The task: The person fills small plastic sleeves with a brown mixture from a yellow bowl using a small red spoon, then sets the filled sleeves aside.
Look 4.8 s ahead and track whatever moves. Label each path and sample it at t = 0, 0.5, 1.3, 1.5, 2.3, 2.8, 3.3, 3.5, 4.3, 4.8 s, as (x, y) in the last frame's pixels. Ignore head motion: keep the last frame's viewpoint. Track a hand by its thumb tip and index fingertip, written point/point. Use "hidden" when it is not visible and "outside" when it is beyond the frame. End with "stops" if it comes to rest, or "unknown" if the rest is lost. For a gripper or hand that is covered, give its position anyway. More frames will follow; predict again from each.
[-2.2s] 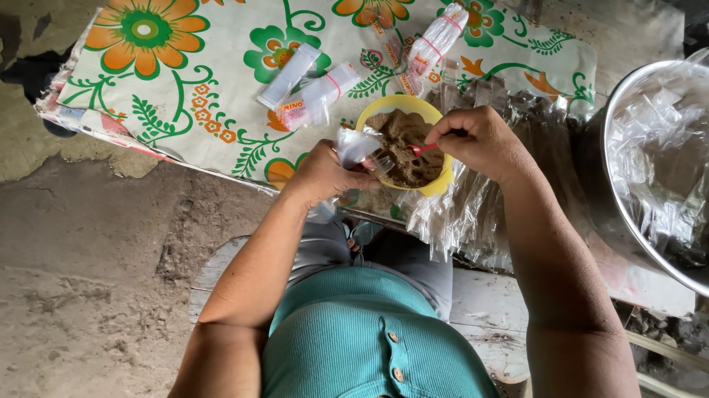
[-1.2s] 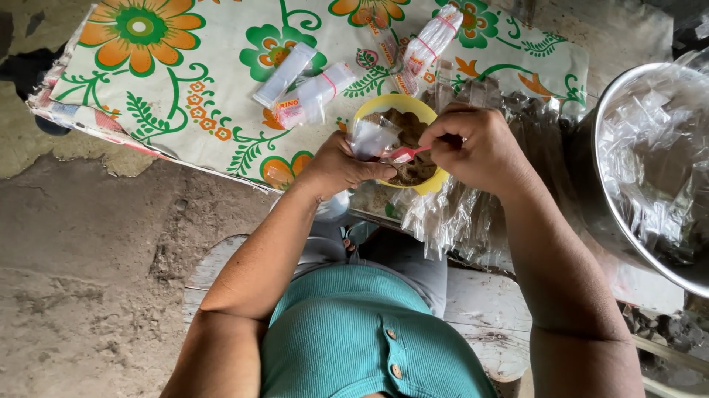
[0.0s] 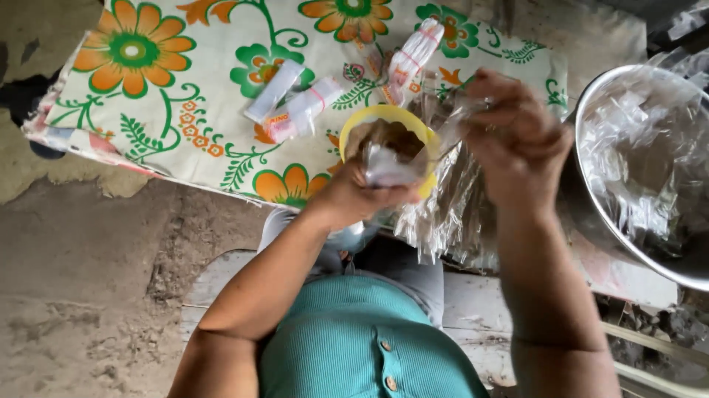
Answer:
small red spoon: (434, 157) (434, 157) (434, 157) (434, 157) (434, 157) (434, 157) (383, 151) (375, 154) (390, 154) hidden
bunch of empty plastic sleeves: (384, 169) (388, 186) (390, 161) (389, 164) (368, 153) (354, 154) (318, 154) (321, 155) (336, 152) (346, 148)
clear plastic sleeve: hidden hidden hidden (410, 159) (399, 166) (391, 172) (348, 166) (352, 168) (366, 171) (373, 165)
left hand: (415, 196)/(415, 178) (409, 206)/(414, 204) (417, 185)/(424, 176) (408, 182)/(417, 173) (402, 180)/(397, 169) (386, 185)/(374, 173) (353, 181)/(339, 167) (354, 186)/(340, 172) (369, 190)/(357, 170) (378, 177)/(368, 163)

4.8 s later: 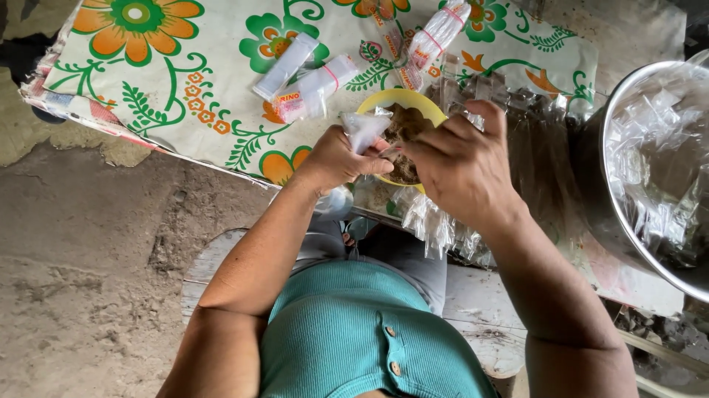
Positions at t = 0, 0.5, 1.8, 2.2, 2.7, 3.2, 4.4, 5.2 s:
small red spoon: hidden hidden (421, 142) (421, 142) (421, 142) hidden hidden (385, 151)
bunch of empty plastic sleeves: (361, 134) (378, 153) (392, 166) (395, 161) (383, 156) (396, 153) (400, 150) (324, 143)
clear plastic sleeve: (390, 154) (407, 174) hidden (524, 152) hidden hidden hidden hidden
clear plastic sleeve: hidden hidden hidden hidden hidden hidden (432, 163) (355, 155)
left hand: (393, 167)/(383, 151) (401, 186)/(398, 170) (412, 184)/(420, 188) (415, 174)/(425, 177) (395, 168)/(418, 156) (419, 171)/(430, 159) (428, 178)/(428, 174) (356, 171)/(345, 164)
right hand: (421, 139)/(410, 150) (413, 174)/(418, 174) (466, 223)/(463, 225) (555, 150)/(552, 153) (617, 100)/(629, 95) (460, 256)/(474, 237) (458, 155)/(455, 155) (405, 150)/(402, 140)

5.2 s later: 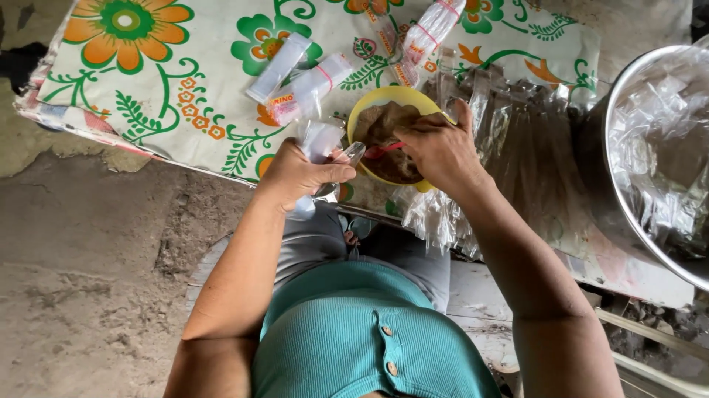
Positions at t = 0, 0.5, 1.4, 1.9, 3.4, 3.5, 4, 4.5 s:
small red spoon: (383, 149) (392, 134) (418, 135) (413, 136) (424, 138) stops
bunch of empty plastic sleeves: (319, 144) (321, 144) (358, 132) (362, 127) (405, 189) (400, 177) (400, 148) (400, 150)
clear plastic sleeve: (351, 155) (349, 158) (386, 155) (386, 146) hidden (593, 96) hidden hidden
left hand: (353, 171)/(342, 164) (352, 175)/(335, 164) (390, 168)/(374, 153) (392, 163)/(379, 148) (425, 212)/(427, 211) (421, 197)/(422, 201) (412, 164)/(436, 156) (416, 166)/(427, 163)
right hand: (404, 147)/(400, 137) (413, 128)/(397, 128) (442, 127)/(423, 123) (439, 128)/(420, 130) unknown

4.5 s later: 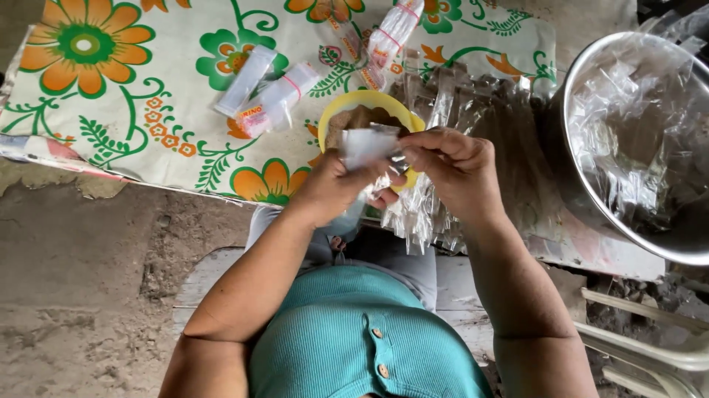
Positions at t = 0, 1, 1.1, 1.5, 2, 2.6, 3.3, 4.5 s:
small red spoon: (394, 138) (394, 138) (394, 138) (394, 138) (394, 138) (394, 138) (365, 138) (372, 143)
bunch of empty plastic sleeves: (367, 151) (346, 148) (350, 150) (342, 150) (342, 149) (338, 147) (278, 145) (306, 134)
clear plastic sleeve: (392, 146) (375, 159) (379, 158) (370, 167) (368, 162) (364, 159) (319, 161) (341, 157)
left hand: (384, 165)/(395, 162) (380, 177)/(374, 163) (379, 182)/(375, 172) (375, 181)/(366, 171) (372, 180)/(364, 170) (367, 164)/(364, 161) (320, 172)/(305, 155) (343, 166)/(327, 142)
right hand: (406, 155)/(407, 143) (386, 160)/(393, 158) (386, 159)/(394, 160) (381, 177)/(381, 139) (376, 165)/(383, 167) (374, 154)/(380, 152) (381, 132)/(373, 139) (378, 141)/(376, 135)

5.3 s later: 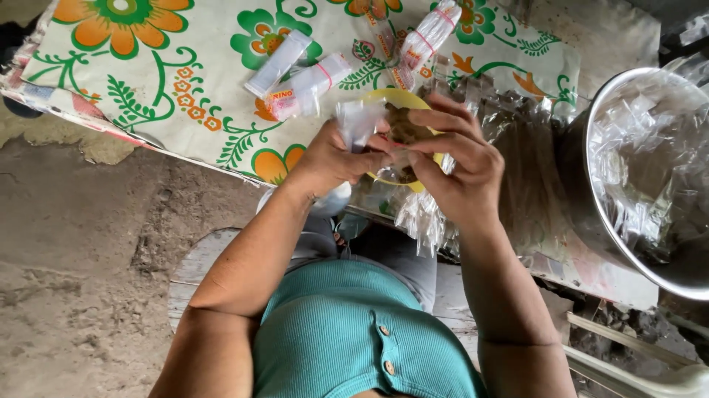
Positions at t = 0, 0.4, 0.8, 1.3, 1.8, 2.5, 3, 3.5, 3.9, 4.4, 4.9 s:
bunch of empty plastic sleeves: (357, 125) (389, 138) (406, 149) (402, 192) (398, 178) (447, 224) (413, 173) (405, 167) (365, 136) (379, 142) (360, 142)
clear plastic sleeve: (395, 164) (420, 157) (436, 167) (510, 142) (546, 132) (519, 160) (501, 178) hidden hidden hidden hidden
clear plastic sleeve: hidden hidden hidden hidden hidden hidden hidden (430, 162) (414, 170) (413, 160) (393, 163)
left hand: (390, 163)/(387, 134) (417, 181)/(428, 147) (431, 193)/(438, 173) (424, 224)/(427, 211) (419, 200)/(419, 189) (452, 242)/(439, 238) (420, 185)/(445, 182) (431, 189)/(432, 191) (377, 132)/(370, 158) (410, 177)/(404, 165) (391, 179)/(377, 168)
right hand: (410, 152)/(410, 148) (424, 158)/(429, 163) (427, 173)/(437, 169) (602, 62)/(610, 58) (568, 164)/(562, 169) (470, 225)/(465, 217) (482, 232)/(494, 226) (444, 172)/(448, 158) (429, 162)/(430, 168) (435, 166)/(439, 148) (411, 157)/(415, 151)

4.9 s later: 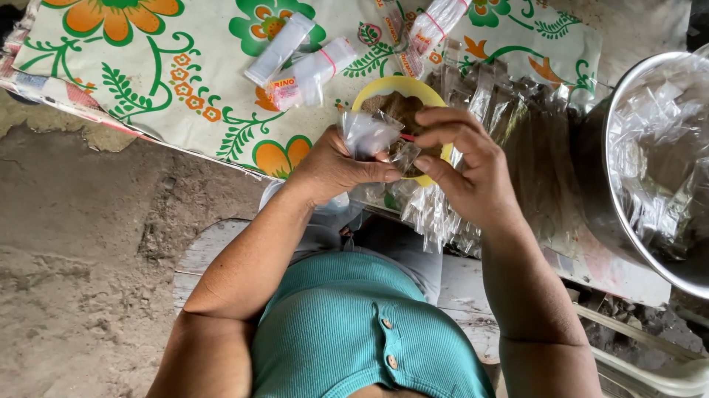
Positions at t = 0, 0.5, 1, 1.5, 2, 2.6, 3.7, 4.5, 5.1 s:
small red spoon: (409, 137) (391, 135) (393, 137) (411, 141) (418, 139) (413, 125) stops
bunch of empty plastic sleeves: (366, 135) (315, 127) (322, 129) (336, 129) (365, 120) (373, 123) (408, 178) (419, 157) (356, 130)
clear plastic sleeve: (400, 157) (356, 144) (351, 153) (369, 153) (396, 150) (409, 151) hidden hidden hidden
left hand: (398, 174)/(383, 163) (357, 163)/(345, 137) (360, 169)/(348, 136) (366, 176)/(360, 134) (394, 168)/(394, 123) (399, 169)/(403, 137) (431, 203)/(436, 202) (442, 185)/(451, 180) (381, 135)/(385, 152)
right hand: (419, 153)/(424, 147) (408, 140)/(404, 129) (416, 137)/(399, 144) (429, 141)/(415, 140) (436, 135)/(422, 134) (420, 160)/(425, 157) outside (496, 232)/(503, 212) (427, 163)/(434, 167)

